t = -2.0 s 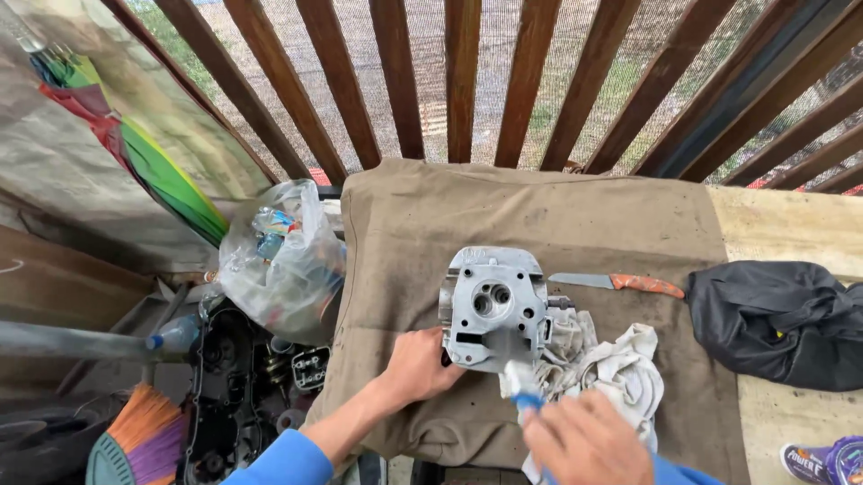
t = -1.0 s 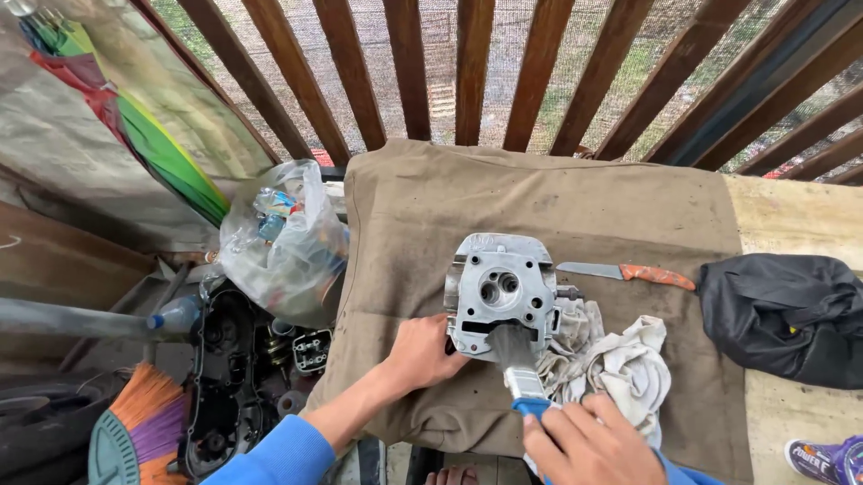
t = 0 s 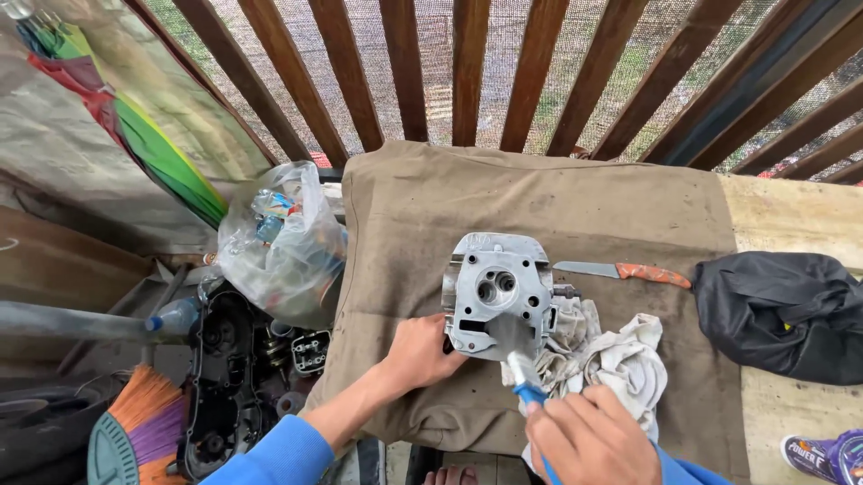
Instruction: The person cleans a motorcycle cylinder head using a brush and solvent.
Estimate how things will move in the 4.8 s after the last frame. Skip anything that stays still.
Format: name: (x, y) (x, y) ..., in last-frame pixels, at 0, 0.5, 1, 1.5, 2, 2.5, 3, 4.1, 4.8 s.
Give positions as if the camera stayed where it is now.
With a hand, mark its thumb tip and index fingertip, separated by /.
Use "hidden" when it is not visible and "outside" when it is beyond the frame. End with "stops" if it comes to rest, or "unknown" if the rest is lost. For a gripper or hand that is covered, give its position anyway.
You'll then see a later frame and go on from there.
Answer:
blue-handled paintbrush: (527, 387) (529, 389) (533, 375) (535, 378) (530, 381) (518, 380) (506, 398) (548, 370) (530, 379)
right hand: (536, 418)/(536, 407) (536, 428)/(540, 415) (537, 409)/(541, 396) (538, 409)/(541, 391) (529, 410)/(530, 394) (521, 412)/(525, 407) (511, 420)/(519, 432) (544, 400)/(560, 381) (521, 414)/(532, 398)

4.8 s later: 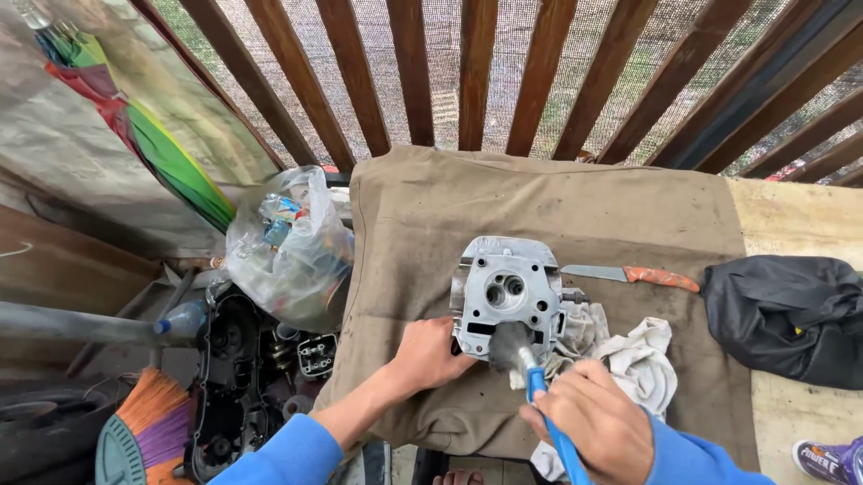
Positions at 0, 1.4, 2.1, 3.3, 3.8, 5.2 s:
blue-handled paintbrush: (537, 381) (524, 380) (522, 391) (548, 380) (537, 384) (564, 282)
right hand: (527, 416)/(539, 400) (522, 409)/(519, 402) (514, 415)/(530, 416) (539, 409)/(545, 402) (535, 427)/(534, 417) (574, 286)/(578, 285)

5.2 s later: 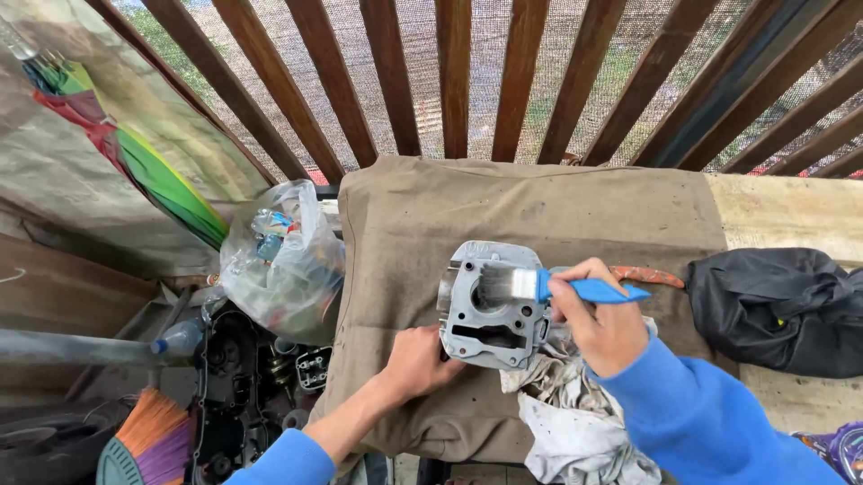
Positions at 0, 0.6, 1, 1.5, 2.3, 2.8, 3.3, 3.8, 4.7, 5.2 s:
blue-handled paintbrush: (546, 286) (520, 279) (489, 304) (495, 277) (535, 300) (565, 282) (565, 307) (602, 304) (615, 342) (615, 304)
right hand: (556, 290)/(560, 288) (526, 290)/(530, 281) (496, 307)/(498, 301) (499, 295)/(504, 279) (553, 296)/(541, 296) (585, 277)/(574, 279) (592, 296)/(582, 310) (636, 301)/(620, 309) (648, 329)/(639, 344) (654, 305)/(636, 306)

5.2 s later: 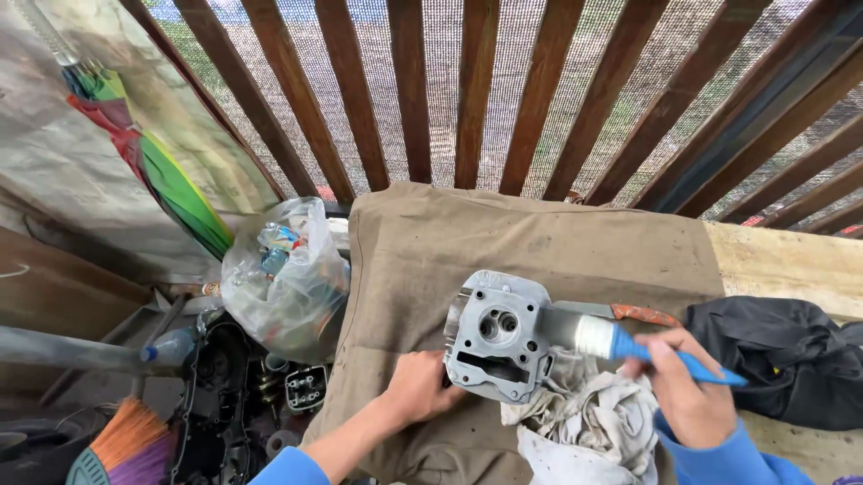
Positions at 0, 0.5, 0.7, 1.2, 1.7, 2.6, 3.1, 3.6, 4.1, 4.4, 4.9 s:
blue-handled paintbrush: (622, 344) (562, 354) (554, 347) (541, 322) (524, 352) (595, 319) (612, 334) (617, 335) (618, 327) (598, 381) (620, 321)
right hand: (660, 348)/(642, 347) (591, 346)/(581, 353) (583, 339)/(571, 350) (568, 323)/(556, 327) (547, 350)/(540, 357) (628, 316)/(612, 320) (640, 337)/(631, 341) (647, 338)/(635, 339) (649, 332)/(634, 338) (637, 353)/(625, 364) (641, 343)/(631, 353)

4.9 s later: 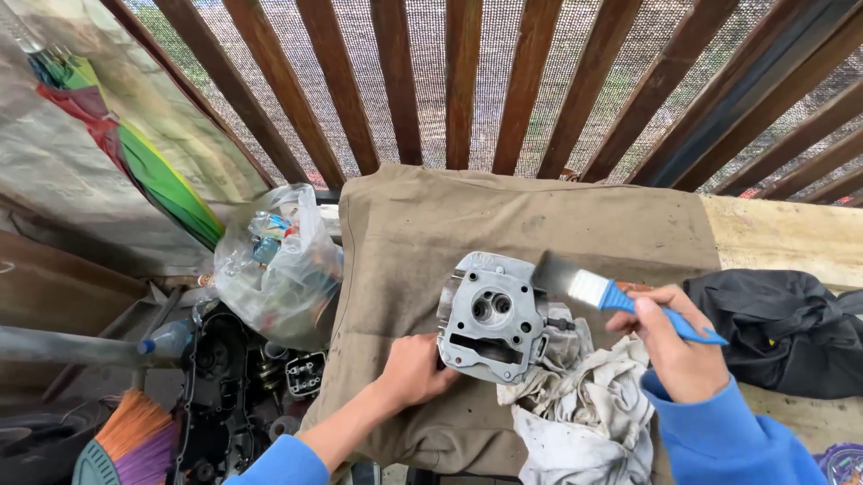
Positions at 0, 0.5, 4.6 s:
blue-handled paintbrush: (614, 296) (594, 358) (630, 321)
silver motorcycle cylinder head: (491, 315) (494, 317) (522, 321)
left hand: (457, 369)/(451, 356) (458, 366)/(450, 355) outside
right hand: (635, 317)/(625, 328) (636, 325)/(629, 339) (660, 323)/(640, 326)

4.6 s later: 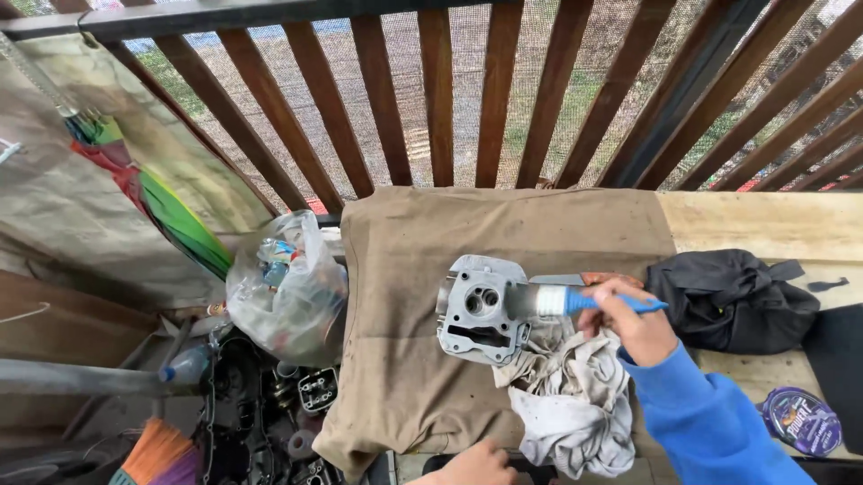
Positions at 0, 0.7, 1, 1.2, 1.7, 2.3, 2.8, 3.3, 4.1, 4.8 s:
blue-handled paintbrush: (574, 300) (567, 323) (569, 307) (558, 309) (548, 320) (564, 296) (557, 333) (540, 304) (510, 305) (513, 295)
left hand: outside/(492, 481) (443, 290)/(431, 274) (449, 277)/(449, 259) (451, 286)/(447, 271) (453, 298)/(449, 287) (457, 285)/(445, 278) (469, 261)/(461, 277) (467, 262)/(467, 277) (463, 259)/(470, 281) (459, 258)/(479, 280)
right hand: (598, 299)/(584, 304) (600, 307)/(589, 314) (591, 310)/(579, 308) (594, 313)/(575, 305) (585, 300)/(567, 307) (595, 305)/(584, 288) (576, 319)/(560, 304) (562, 328)/(551, 313) (528, 333)/(516, 316) (536, 313)/(524, 293)

